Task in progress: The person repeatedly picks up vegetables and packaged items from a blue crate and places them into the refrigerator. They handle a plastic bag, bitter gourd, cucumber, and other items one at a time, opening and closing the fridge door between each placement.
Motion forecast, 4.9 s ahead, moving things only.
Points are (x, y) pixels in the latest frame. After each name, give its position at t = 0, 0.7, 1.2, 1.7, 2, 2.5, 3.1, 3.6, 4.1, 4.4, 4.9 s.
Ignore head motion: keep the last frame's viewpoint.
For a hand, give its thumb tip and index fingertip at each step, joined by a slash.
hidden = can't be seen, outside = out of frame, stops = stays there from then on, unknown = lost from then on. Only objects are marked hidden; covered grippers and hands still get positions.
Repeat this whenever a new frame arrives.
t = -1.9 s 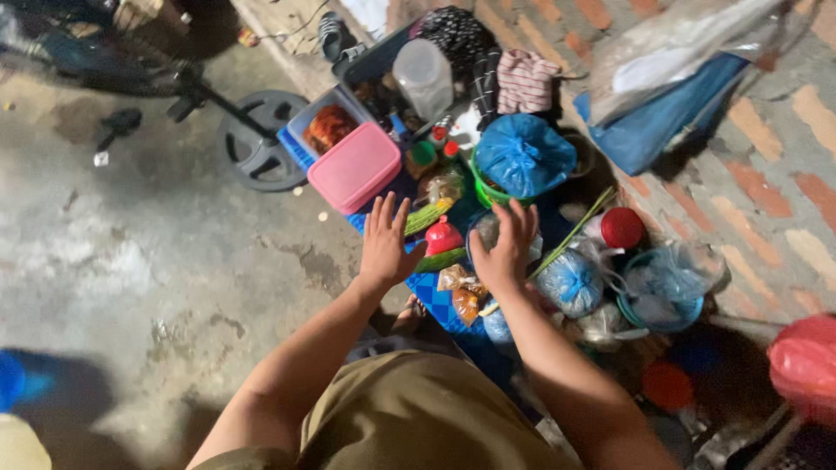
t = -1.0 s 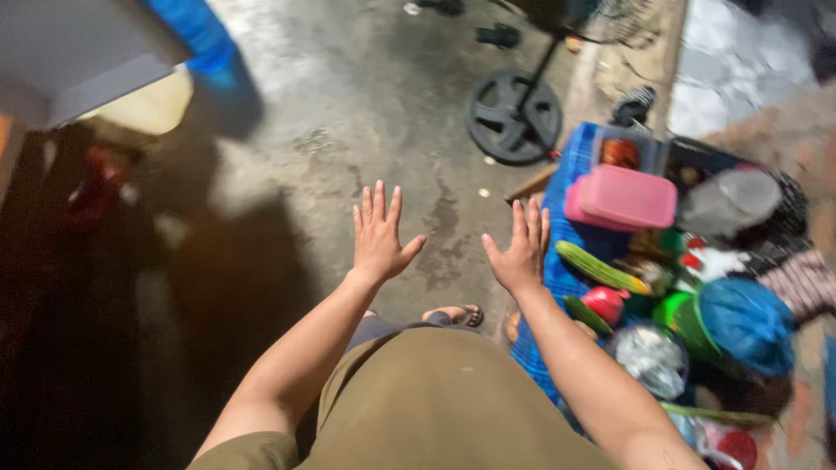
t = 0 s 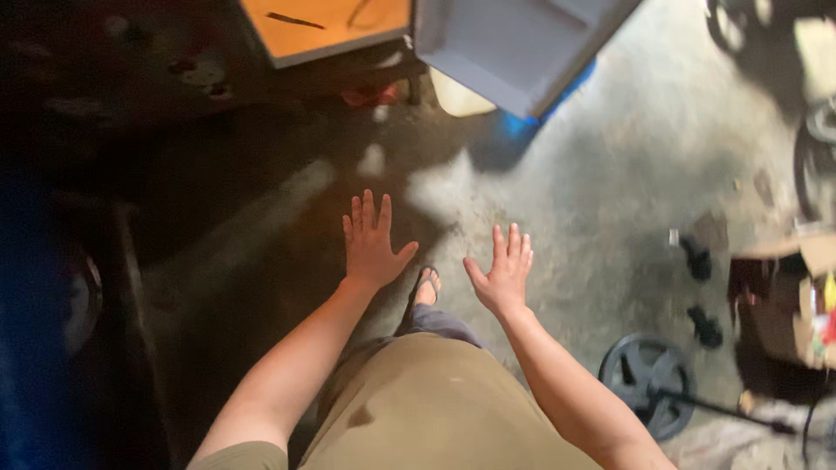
clear plastic crisper drawer: (320, 13) (320, 13) (320, 13) (320, 13) (320, 13) (320, 13) (320, 13) outside outside outside (327, 9)
thin green bean: hidden hidden hidden hidden hidden hidden hidden hidden outside outside (377, 30)
left hand: (414, 247)/(383, 194) (357, 139)/(312, 97) (327, 66)/(293, 13) (314, 27)/outside (292, 9)/outside (290, 14)/outside (304, 11)/outside outside outside outside (303, 52)/(268, 30)
right hand: (467, 262)/(498, 227) (403, 128)/(415, 85) (358, 65)/(370, 29) outside (327, 0)/(332, 6) (326, 17)/(326, 28) outside outside outside outside (372, 36)/(382, 17)

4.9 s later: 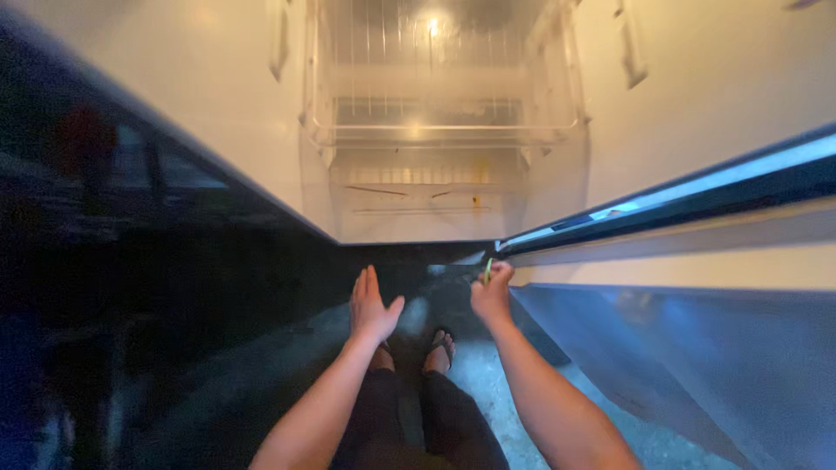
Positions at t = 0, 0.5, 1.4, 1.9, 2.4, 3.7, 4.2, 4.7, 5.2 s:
thin green bean: (487, 272) (568, 404) outside outside outside outside outside outside outside
left hand: (401, 296)/(367, 263) (439, 442)/(411, 384) outside outside outside outside outside outside outside
right hand: (481, 277)/(496, 259) (554, 430)/(569, 393) outside outside outside outside outside outside outside

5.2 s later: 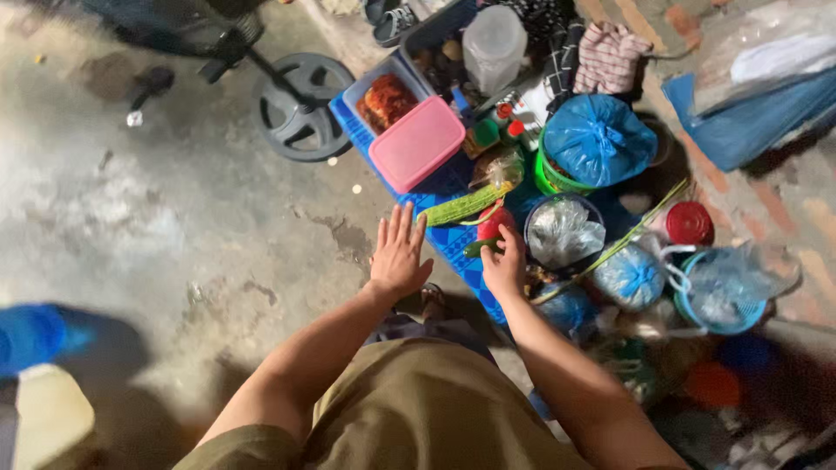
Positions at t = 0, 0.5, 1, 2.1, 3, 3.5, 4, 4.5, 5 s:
left hand: (431, 265)/(421, 213) (348, 327)/(291, 299) (231, 456)/outside outside outside outside outside outside outside
right hand: (483, 247)/(500, 225) (403, 273)/(409, 235) (277, 374)/(252, 336) outside outside outside outside outside outside

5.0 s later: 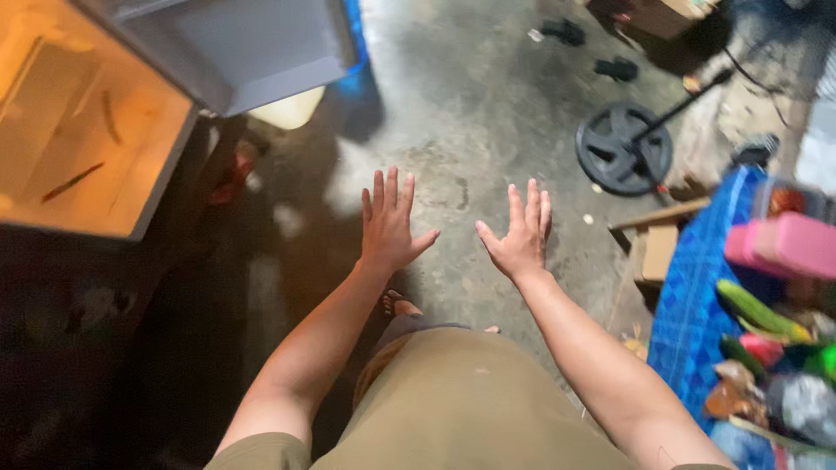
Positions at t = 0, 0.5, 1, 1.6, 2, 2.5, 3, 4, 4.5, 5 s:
large knotted blue plastic bag: outside outside outside outside outside outside outside (584, 214) (464, 206) (417, 202)
left hand: (435, 234)/(409, 175) (537, 265)/(543, 200) (646, 332)/(682, 274) (760, 371)/(833, 340) (796, 377)/outside (812, 387)/outside outside (562, 217)/(555, 200) (441, 219)/(449, 208) (401, 221)/(401, 210)
right hand: (480, 228)/(513, 187) (571, 284)/(622, 265) (666, 358)/(727, 363) (784, 410)/outside outside outside outside (631, 224)/(637, 189) (499, 200)/(493, 182) (443, 182)/(432, 161)

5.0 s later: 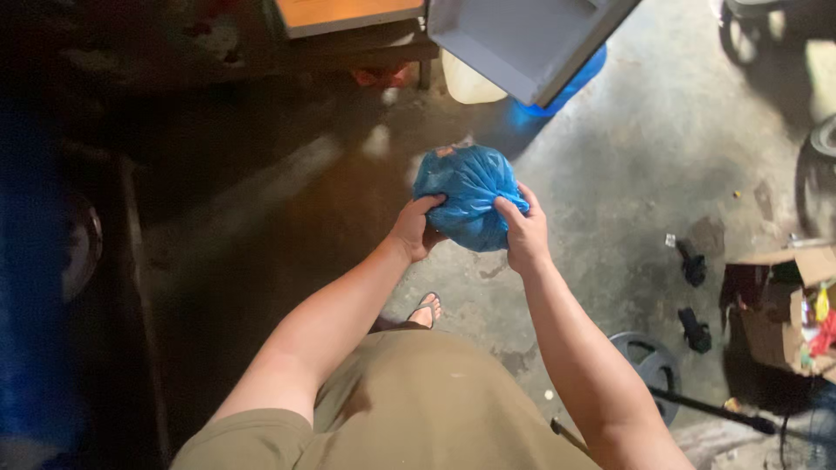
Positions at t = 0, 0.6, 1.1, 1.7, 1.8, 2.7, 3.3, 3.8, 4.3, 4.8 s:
large knotted blue plastic bag: (468, 196) (384, 103) (362, 51) (369, 27) (372, 11) (393, 9) outside outside outside (306, 21)
left hand: (442, 194)/(450, 190) (349, 93)/(359, 91) (327, 37)/(339, 38) outside/(341, 11) outside/(335, 12) outside outside/(337, 2) outside outside outside
right hand: (500, 199)/(509, 180) (395, 79)/(406, 74) (356, 26)/outside outside outside outside outside outside outside outside

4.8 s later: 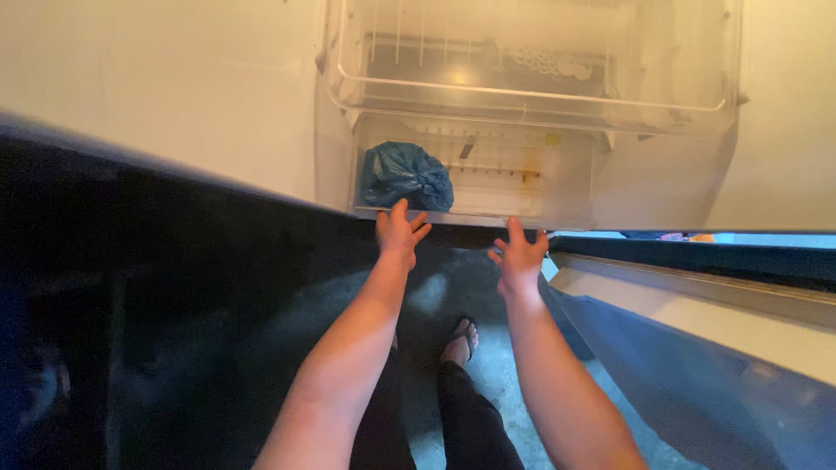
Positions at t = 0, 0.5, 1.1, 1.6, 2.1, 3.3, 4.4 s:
left hand: (404, 200)/(394, 202) (403, 244)/(370, 232) outside/(389, 428) outside outside/(468, 463) outside outside
right hand: (519, 222)/(538, 229) (509, 250)/(539, 234) (552, 457)/(597, 401) outside outside/(652, 459) outside outside

